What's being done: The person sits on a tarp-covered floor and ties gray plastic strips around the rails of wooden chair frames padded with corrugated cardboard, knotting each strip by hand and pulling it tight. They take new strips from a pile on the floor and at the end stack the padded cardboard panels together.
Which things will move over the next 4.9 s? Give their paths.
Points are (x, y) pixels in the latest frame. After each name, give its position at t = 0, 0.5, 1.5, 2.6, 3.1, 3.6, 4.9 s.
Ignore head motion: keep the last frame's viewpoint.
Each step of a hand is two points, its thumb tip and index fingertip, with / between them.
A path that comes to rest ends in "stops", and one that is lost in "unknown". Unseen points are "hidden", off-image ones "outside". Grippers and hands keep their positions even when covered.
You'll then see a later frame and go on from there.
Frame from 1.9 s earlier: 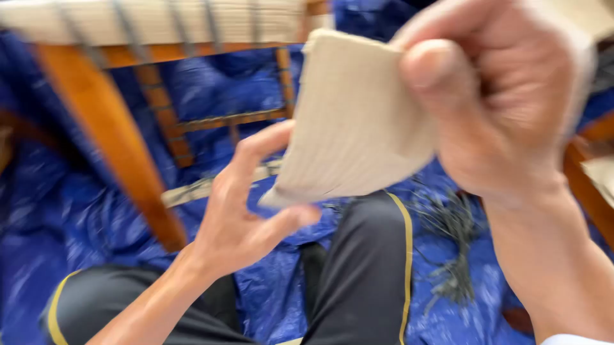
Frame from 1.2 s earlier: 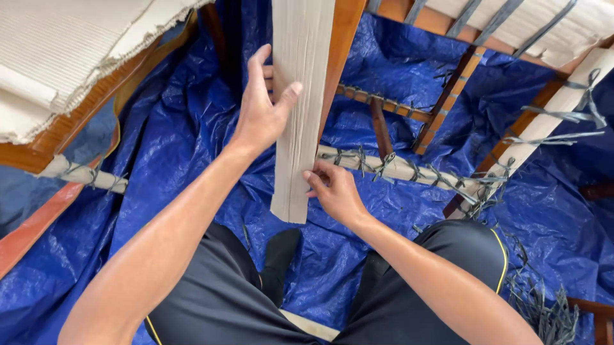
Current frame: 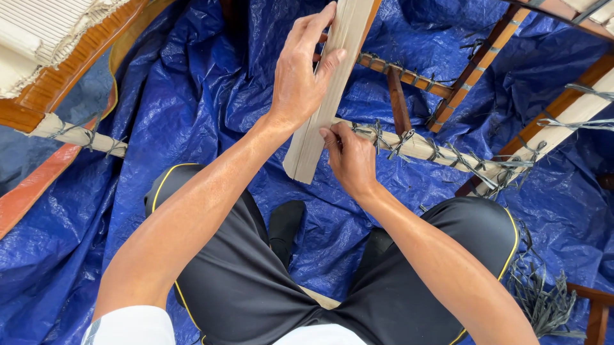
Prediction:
long folded cardboard strip: (332, 77) (330, 78) (340, 51) hidden hidden hidden (329, 33)
gray plastic tie strip: hidden hidden hidden hidden (481, 235) (508, 223) (389, 60)
right hand: (322, 131)/(329, 139) (320, 131)/(332, 134) (317, 137)/(328, 136) (494, 259)/(493, 256) (483, 238)/(485, 235) (510, 234)/(508, 230) (384, 29)/(388, 44)

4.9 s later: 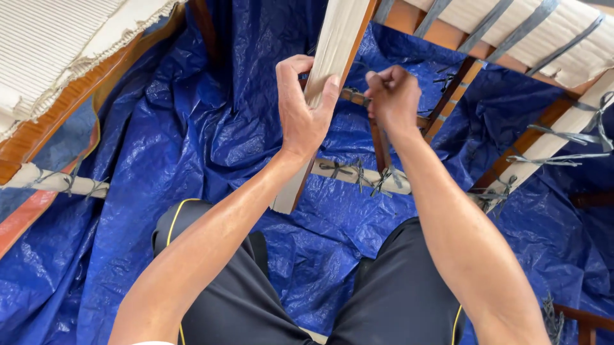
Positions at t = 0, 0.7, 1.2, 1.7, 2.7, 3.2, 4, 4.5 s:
long folded cardboard strip: (322, 86) (341, 94) (342, 99) (340, 114) (342, 105) (346, 103) (343, 106) (340, 109)
gray plastic tie strip: (376, 101) (374, 71) (373, 58) (339, 26) (349, 32) (350, 42) (378, 43) (361, 46)
left hand: (334, 78)/(314, 65) (359, 66)/(336, 49) (353, 53)/(342, 48) (346, 22)/(352, 25) (349, 19)/(345, 27) (361, 25)/(349, 26) (381, 39)/(373, 38) (349, 45)/(351, 34)
right hand: (370, 74)/(374, 86) (377, 44)/(364, 48) (369, 38)/(363, 57) (364, 49)/(364, 65) (401, 59)/(401, 35) (379, 49)/(375, 40) (364, 51)/(362, 34) (365, 50)/(363, 39)

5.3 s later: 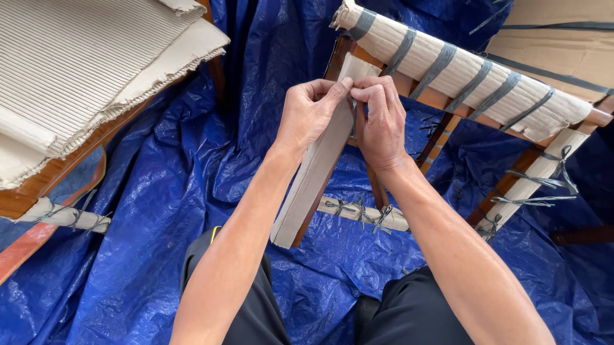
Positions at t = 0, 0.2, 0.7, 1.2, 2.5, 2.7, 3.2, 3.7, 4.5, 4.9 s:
gray plastic tie strip: (350, 90) (347, 92) (340, 81) (333, 76) (328, 77) (331, 78) (330, 79) (337, 78) (341, 75) (334, 78)
left hand: (347, 82)/(349, 92) (347, 81)/(347, 91) (328, 69)/(327, 73) (314, 66)/(312, 72) (325, 81)/(332, 70) (324, 79)/(330, 70) (325, 81)/(330, 72) (330, 80)/(331, 72) (331, 75)/(335, 66) (329, 78)/(328, 72)
right hand: (352, 93)/(357, 94) (348, 94)/(355, 94) (347, 94)/(353, 92) (346, 90)/(354, 92) (332, 80)/(334, 78) (332, 84)/(335, 80) (334, 79)/(337, 78) (339, 78)/(342, 69) (344, 74)/(349, 73) (337, 80)/(341, 75)

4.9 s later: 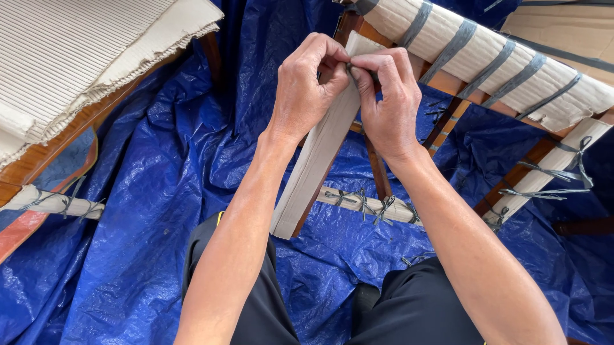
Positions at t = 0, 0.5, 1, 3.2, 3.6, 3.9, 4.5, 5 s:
long folded cardboard strip: (326, 132) (326, 132) (326, 132) hidden (296, 127) (337, 126) (325, 120) (325, 120)
gray plastic tie strip: (348, 66) (349, 71) (347, 69) hidden hidden (349, 52) stops
gray plastic tie strip: hidden hidden hidden (450, 281) (481, 283) (603, 256) (353, 108) (350, 106)
left hand: (344, 66)/(344, 59) (334, 53)/(331, 53) (328, 51)/(326, 50) unknown
right hand: (354, 69)/(358, 63) (359, 84)/(366, 78) (362, 84)/(368, 79) (442, 285)/(450, 284) (474, 281)/(473, 284) (585, 256)/(566, 261) (353, 109)/(349, 115) (352, 111)/(341, 102)

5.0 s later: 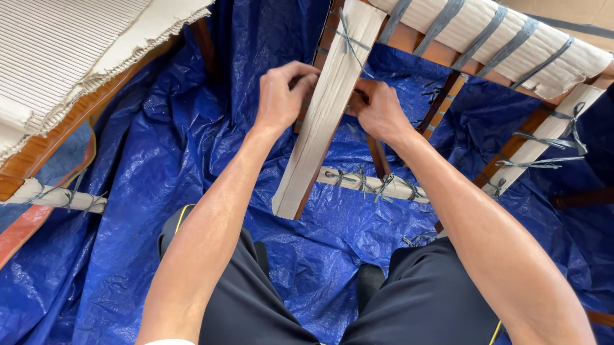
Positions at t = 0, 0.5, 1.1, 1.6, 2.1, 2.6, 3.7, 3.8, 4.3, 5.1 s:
gray plastic tie strip: (351, 91) (314, 54) (344, 87) (360, 90) (352, 81) (328, 79) (319, 63) (335, 69) (335, 61) (326, 83)
left hand: (313, 76)/(317, 72) (263, 34)/(266, 36) (302, 62)/(301, 61) (305, 94)/(303, 93) (319, 74)/(319, 69) (334, 82)/(338, 71) (302, 52)/(291, 55) (321, 72)/(314, 71) (335, 68)/(330, 64) (324, 71)/(317, 75)
right hand: (353, 96)/(342, 88) (379, 93)/(370, 90) (357, 84)/(359, 78) (367, 82)/(369, 76) (342, 81)/(349, 77) (327, 77)/(333, 72) (343, 62)/(350, 65) (343, 60)/(351, 63) (330, 82)/(327, 74) (332, 80)/(332, 72)

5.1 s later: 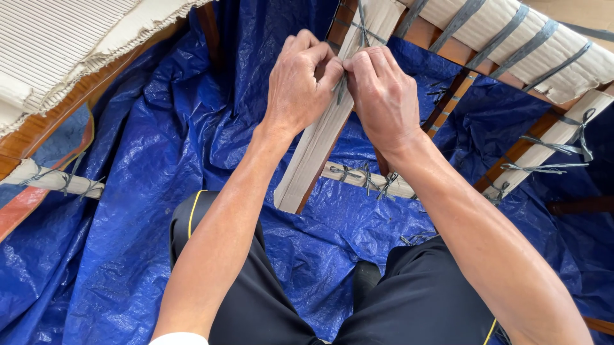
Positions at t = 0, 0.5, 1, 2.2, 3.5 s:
gray plastic tie strip: (342, 77) (338, 65) (340, 62) (346, 56) (349, 66)
left hand: (341, 64)/(333, 67) (332, 52)/(337, 59) (316, 41)/(326, 48) (336, 59)/(342, 49) (338, 58)/(344, 49)
right hand: (349, 74)/(351, 66) (348, 77)/(352, 74) (362, 82)/(365, 78) (343, 63)/(349, 61) (350, 65)/(358, 60)

